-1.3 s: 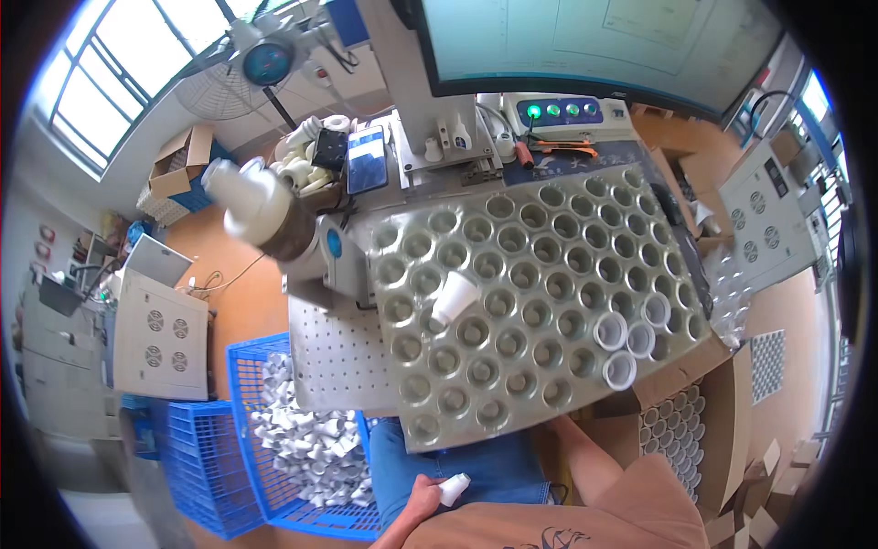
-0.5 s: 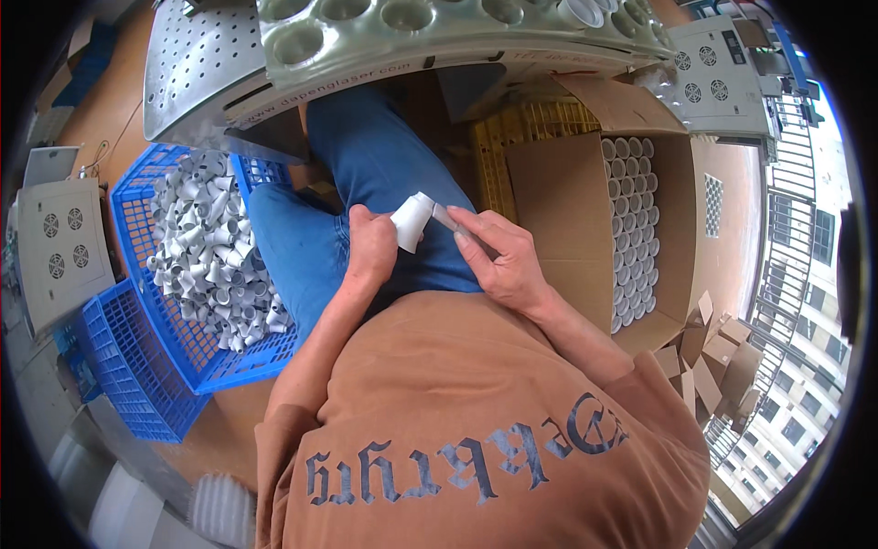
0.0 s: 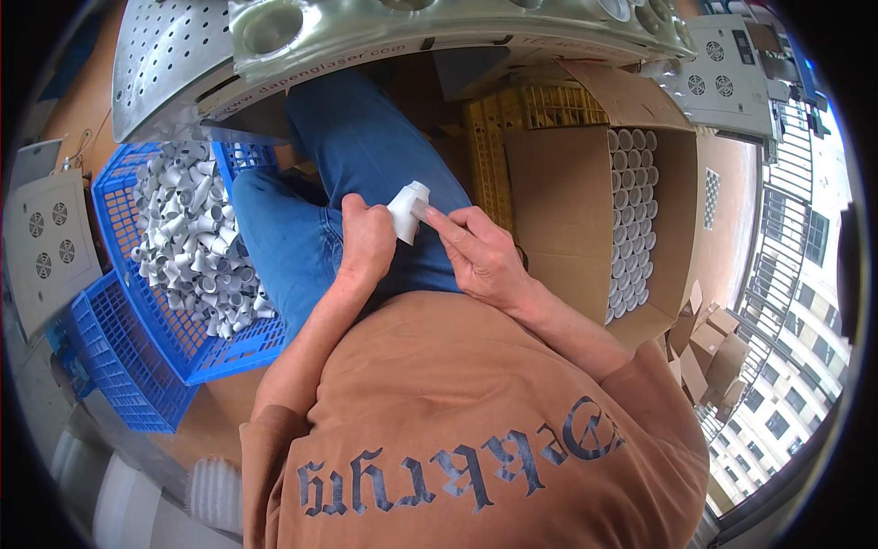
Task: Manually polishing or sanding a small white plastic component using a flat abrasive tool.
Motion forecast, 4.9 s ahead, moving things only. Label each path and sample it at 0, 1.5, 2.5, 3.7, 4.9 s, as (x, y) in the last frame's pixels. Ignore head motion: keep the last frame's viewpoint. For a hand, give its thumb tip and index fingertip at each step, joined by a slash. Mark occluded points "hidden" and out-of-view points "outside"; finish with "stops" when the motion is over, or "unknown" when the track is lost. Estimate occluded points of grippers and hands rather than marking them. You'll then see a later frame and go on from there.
flat gray abrasive stick: (428, 215) (425, 211) (405, 182) (427, 184) (438, 190)
left hand: (382, 213)/(384, 209) (389, 207)/(405, 207) (372, 210)/(367, 201) (377, 211)/(373, 202) (380, 214)/(395, 205)
right hand: (449, 239)/(431, 214) (446, 221)/(414, 192) (436, 218)/(412, 193) (447, 202)/(423, 181) (460, 208)/(435, 187)

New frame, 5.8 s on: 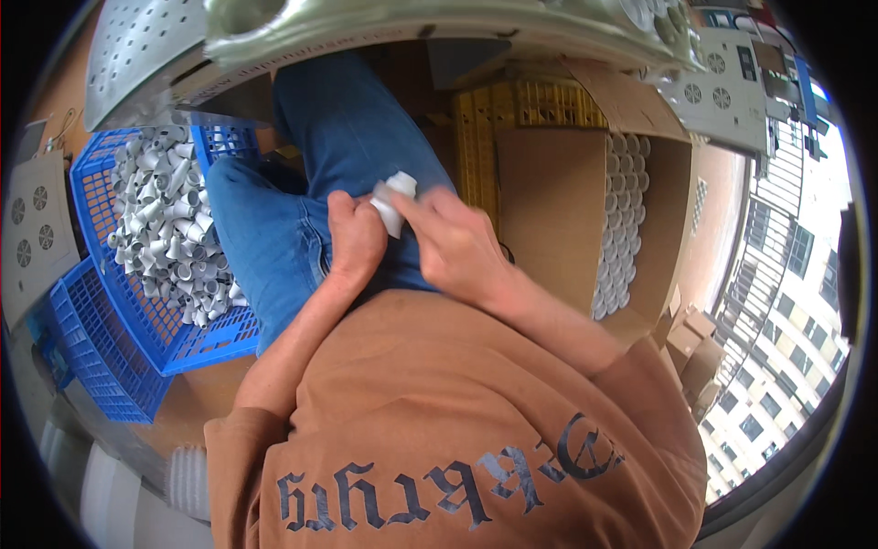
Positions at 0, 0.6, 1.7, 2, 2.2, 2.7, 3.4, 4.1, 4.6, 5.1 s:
flat gray abrasive stick: (395, 200) (401, 165) (437, 163) (413, 194) (410, 195) (398, 178) (396, 186) (402, 201) (400, 197) (430, 177)
left hand: (366, 202)/(384, 202) (365, 212)/(388, 205) (360, 208)/(387, 206) (364, 205)/(388, 205) (362, 207)/(371, 203) (362, 206)/(359, 202) (372, 205)/(387, 207) (357, 203)/(354, 198) (355, 202)/(354, 193) (358, 207)/(359, 200)
right hand: (424, 224)/(394, 196) (440, 189)/(412, 165) (453, 173)/(433, 159) (433, 202)/(415, 181) (424, 221)/(412, 192) (427, 220)/(402, 186) (424, 227)/(399, 191) (428, 230)/(407, 203) (421, 221)/(396, 191) (448, 200)/(433, 173)

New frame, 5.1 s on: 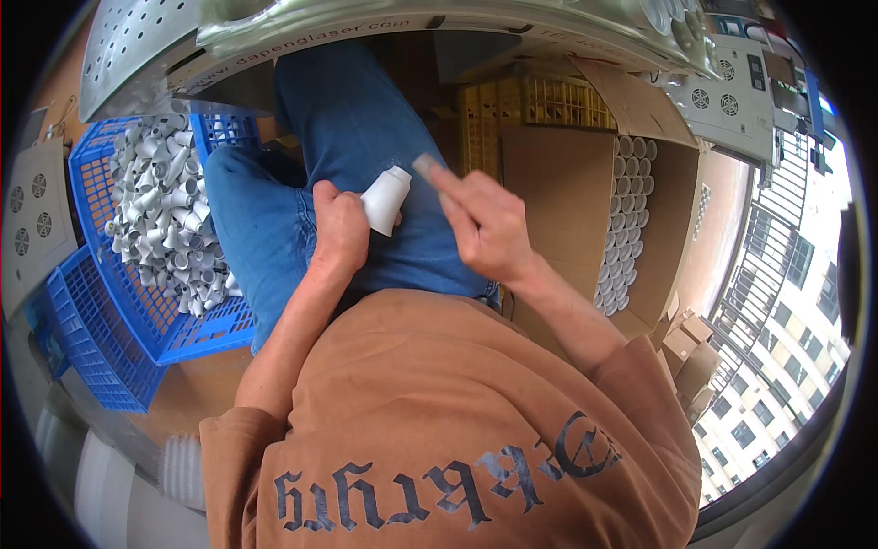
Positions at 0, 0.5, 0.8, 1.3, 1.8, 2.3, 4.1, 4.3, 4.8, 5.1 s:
white plastic cone-shaped housing: (386, 199) (393, 198) (387, 208) (392, 229) (387, 223) (387, 220) (392, 216) (385, 208) (392, 219) (389, 215)
flat gray abrasive stick: (434, 174) (396, 209) (457, 126) (465, 131) (413, 222) (399, 210) (449, 172) (435, 170) (433, 169) (420, 166)
left hand: (358, 202)/(360, 194) (362, 203)/(374, 195) (359, 213)/(388, 202) (360, 233)/(395, 221) (364, 224)/(397, 227) (359, 221)/(384, 221) (363, 236)/(397, 205) (361, 235)/(387, 188) (367, 222)/(403, 209) (367, 228)/(385, 205)
right hand: (451, 198)/(437, 170) (422, 221)/(396, 191) (459, 152)/(449, 123) (449, 147)/(453, 121) (440, 235)/(426, 201) (429, 236)/(405, 201) (426, 220)/(409, 185) (400, 206)/(405, 171) (416, 198)/(403, 195) (403, 185)/(406, 199)

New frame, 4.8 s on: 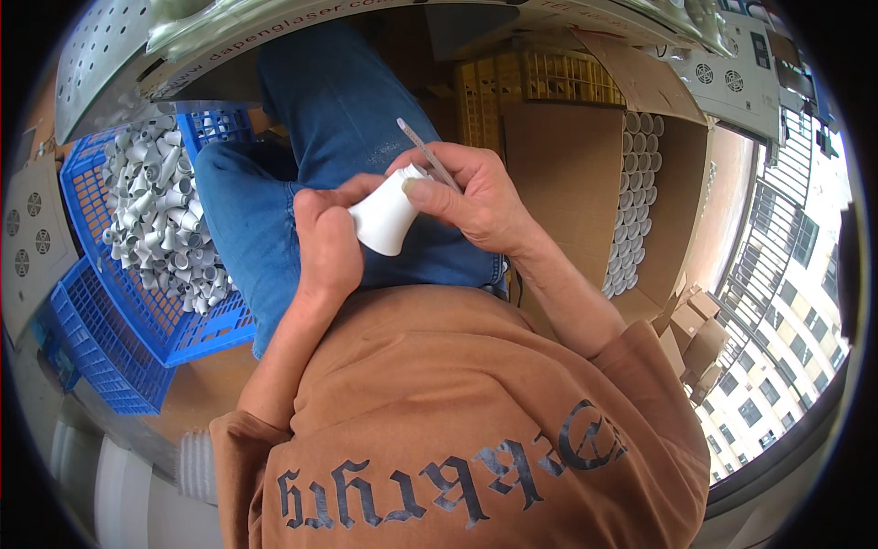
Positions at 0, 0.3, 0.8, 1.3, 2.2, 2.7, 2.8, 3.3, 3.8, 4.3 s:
white plastic cone-shaped housing: (388, 211) (385, 206) (387, 197) (385, 189) (384, 186) (386, 193) (389, 186) (390, 187) (385, 187) (381, 186)
flat gray abrasive stick: (429, 155) (415, 152) (410, 144) (403, 191) (402, 174) (396, 167) (400, 184) (399, 178) (400, 180) (393, 169)
left hand: (361, 216)/(400, 198) (363, 221)/(380, 195) (360, 204)/(391, 190) (345, 190)/(349, 193) (346, 183)/(344, 185) (357, 187)/(361, 189) (358, 186)/(365, 197) (366, 192)/(373, 197) (348, 186)/(349, 180) (349, 183)/(346, 172)
right hand: (412, 189)/(398, 184) (397, 175)/(402, 188) (407, 159)/(400, 180) (431, 216)/(409, 188) (424, 199)/(401, 166) (426, 205)/(400, 168) (425, 209)/(399, 175) (432, 203)/(405, 167) (423, 201)/(399, 165) (427, 209)/(399, 176)

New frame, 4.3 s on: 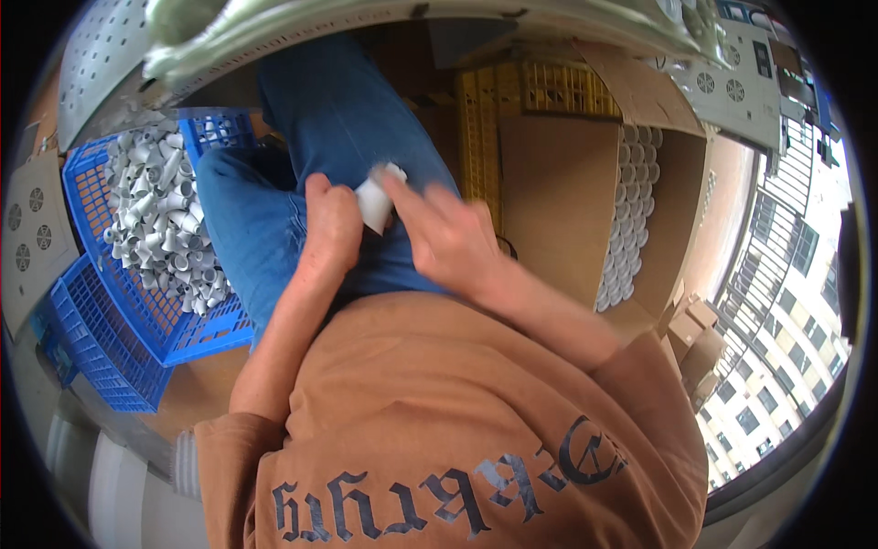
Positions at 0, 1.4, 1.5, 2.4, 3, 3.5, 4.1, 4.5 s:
flat gray abrasive stick: (388, 183) (391, 202) (388, 162) (391, 197) (394, 192) (383, 189) (395, 190) (394, 196)
left hand: (346, 195)/(343, 183) (346, 201)/(346, 201) (351, 199)/(351, 200) (344, 197)/(338, 184) (350, 200)/(345, 190) (347, 197)/(343, 187) (344, 198)/(341, 188) (346, 207)/(349, 199)

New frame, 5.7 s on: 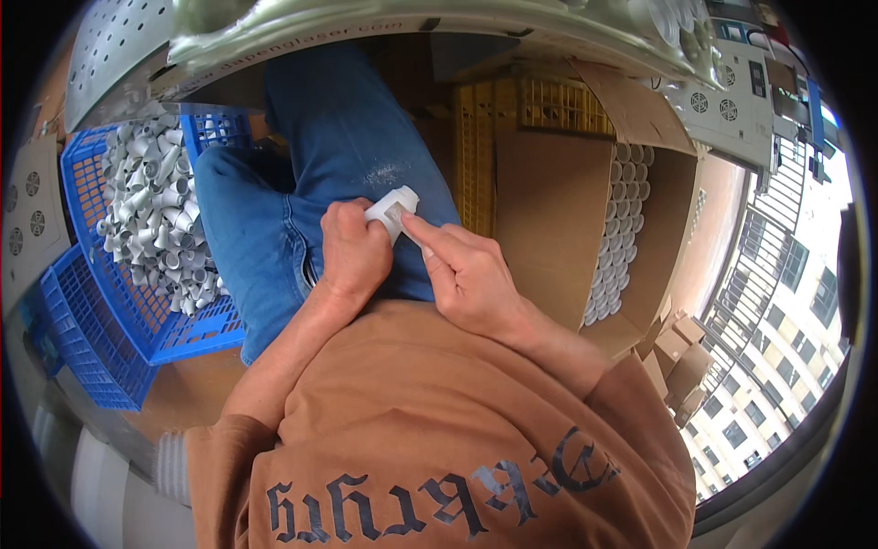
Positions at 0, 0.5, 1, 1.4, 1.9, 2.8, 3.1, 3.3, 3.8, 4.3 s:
white plastic cone-shaped housing: (391, 213) (393, 211) (383, 210) (377, 205) (369, 201) (375, 205) (383, 204) stops
flat gray abrasive stick: (405, 218) (407, 215) (393, 175) (395, 207) (389, 208) (383, 180) (416, 149) (392, 197) (391, 183) (390, 187)
left hand: (370, 218)/(376, 218) (366, 216)/(372, 215) (349, 206)/(350, 211) (341, 198)/(336, 182) (336, 194)/(337, 179) (343, 202)/(342, 188) (345, 200)/(343, 188) (351, 207)/(349, 205) (356, 202)/(357, 204) (364, 203)/(374, 208)
right hand: (425, 233)/(402, 203) (433, 231)/(408, 207) (424, 228)/(405, 191) (424, 237)/(398, 200) (418, 226)/(390, 191) (418, 224)/(388, 188) (443, 186)/(419, 149) (425, 236)/(398, 202) (421, 226)/(398, 187) (430, 244)/(405, 206)

